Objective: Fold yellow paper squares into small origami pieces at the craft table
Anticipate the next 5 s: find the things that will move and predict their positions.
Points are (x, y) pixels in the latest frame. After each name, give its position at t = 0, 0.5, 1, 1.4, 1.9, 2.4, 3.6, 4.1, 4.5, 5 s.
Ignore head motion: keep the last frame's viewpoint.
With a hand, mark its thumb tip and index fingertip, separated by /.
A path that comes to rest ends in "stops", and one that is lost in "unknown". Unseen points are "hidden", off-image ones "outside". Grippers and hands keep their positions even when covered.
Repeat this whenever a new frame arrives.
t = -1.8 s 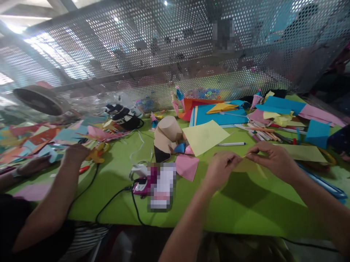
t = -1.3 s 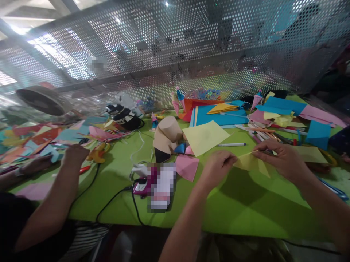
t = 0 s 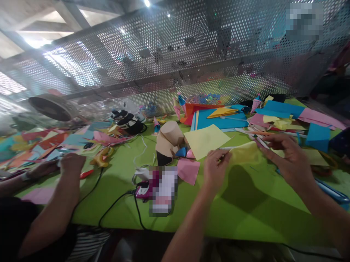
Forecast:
folded yellow origami paper: (243, 154) (243, 156) (241, 153) (245, 149) (243, 149) (245, 149) (241, 162) stops
left hand: (230, 152)/(232, 154) (232, 153)/(235, 152) (232, 153)/(235, 150) (235, 155)/(238, 151) (236, 157)/(239, 151) (239, 158)/(243, 152) (232, 151)/(231, 153) (232, 151)/(229, 154) (232, 152)/(229, 154) (234, 153)/(230, 154)
right hand: (262, 148)/(264, 140) (248, 158)/(248, 149) (245, 158)/(242, 149) (247, 156)/(244, 148) (246, 156)/(242, 153) (247, 157)/(243, 156) (261, 145)/(258, 144) (250, 155)/(249, 156) stops

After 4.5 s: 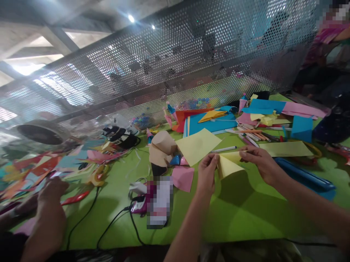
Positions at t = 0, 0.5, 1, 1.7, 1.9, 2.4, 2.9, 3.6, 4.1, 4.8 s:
folded yellow origami paper: (229, 164) (229, 164) (224, 163) (223, 162) (224, 164) (229, 169) (235, 175) (235, 175) (233, 178) (234, 179)
left hand: (220, 155)/(219, 157) (221, 156)/(220, 157) (217, 154)/(216, 157) (215, 154)/(213, 157) (216, 153)/(215, 157) (223, 155)/(220, 159) (230, 160)/(228, 164) stops
right hand: (237, 154)/(238, 155) (236, 154)/(239, 157) (238, 159)/(227, 154) (233, 165)/(225, 161) (234, 163)/(226, 159) (231, 159)/(235, 162) (231, 161)/(235, 166) stops

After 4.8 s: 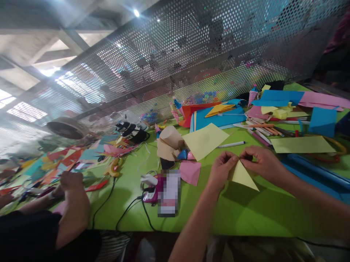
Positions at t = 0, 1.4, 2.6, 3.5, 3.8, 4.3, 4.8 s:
folded yellow origami paper: (242, 175) (237, 164) stops
left hand: (241, 156)/(235, 160) (234, 151)/(229, 157) (226, 149)/(224, 156) stops
right hand: (240, 159)/(244, 164) (244, 155)/(247, 159) (246, 153)/(245, 148) (243, 156)/(246, 155) (245, 151)/(249, 155) (250, 145)/(249, 151) (245, 150)/(252, 156)

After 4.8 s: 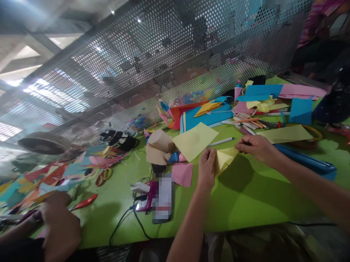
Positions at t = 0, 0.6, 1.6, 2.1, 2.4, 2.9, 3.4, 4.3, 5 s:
folded yellow origami paper: (225, 159) (230, 164) (225, 159) (225, 156) (227, 158) (224, 155) (224, 156) (238, 155) (238, 152)
left hand: (216, 148)/(215, 154) (223, 151)/(222, 156) (217, 150)/(218, 155) (225, 151)/(223, 152) (227, 152)/(226, 156) (224, 153)/(223, 152) (225, 153)/(223, 154) (227, 157)/(231, 165) (222, 154)/(225, 157)
right hand: (231, 146)/(239, 151) (227, 155)/(232, 158) (227, 160)/(229, 157) (228, 154)/(235, 155) (226, 155)/(230, 155) (234, 140)/(236, 145) (231, 151)/(239, 153) (231, 146)/(237, 146) (236, 142)/(242, 143)

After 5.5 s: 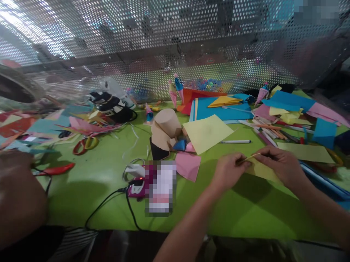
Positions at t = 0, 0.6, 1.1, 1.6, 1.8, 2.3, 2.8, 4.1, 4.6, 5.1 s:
folded yellow origami paper: (259, 167) (243, 162) (245, 158) (244, 162) (245, 161) (246, 165) (243, 157) (258, 156) stops
left hand: (251, 162)/(249, 166) (241, 150)/(239, 155) (236, 150)/(237, 153) (235, 150)/(236, 155) (234, 150)/(235, 154) (244, 157)/(243, 161) (236, 149)/(234, 154) (242, 156)/(244, 154) (241, 156)/(241, 158) (238, 157)/(238, 160)
right hand: (254, 156)/(254, 158) (250, 160)/(254, 163) (260, 152)/(258, 155) (262, 153)/(261, 157) (258, 157)/(256, 157) (254, 160)/(256, 162) (266, 148)/(264, 149) (258, 155)/(257, 150) stops

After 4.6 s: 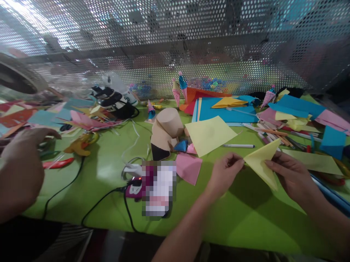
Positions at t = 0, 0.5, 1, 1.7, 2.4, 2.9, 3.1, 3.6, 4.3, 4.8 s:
folded yellow origami paper: (262, 161) (261, 163) (264, 173) (256, 163) (253, 167) (250, 162) (251, 158) (256, 154) (255, 154) (258, 171)
left hand: (244, 162)/(244, 164) (242, 162)/(241, 166) (241, 162)/(242, 165) (239, 156)/(239, 166) (247, 162)/(243, 173) (244, 158)/(241, 169) (244, 158)/(242, 167) (239, 155)/(242, 165) (237, 155)/(237, 162) (250, 167)/(246, 176)
right hand: (264, 162)/(263, 155) (263, 164)/(261, 156) (266, 166)/(265, 166) (268, 159)/(256, 154) (260, 165)/(254, 165) (257, 167)/(259, 174) (261, 164)/(262, 170) (268, 159)/(268, 165) (267, 162)/(268, 168) (260, 171)/(255, 163)

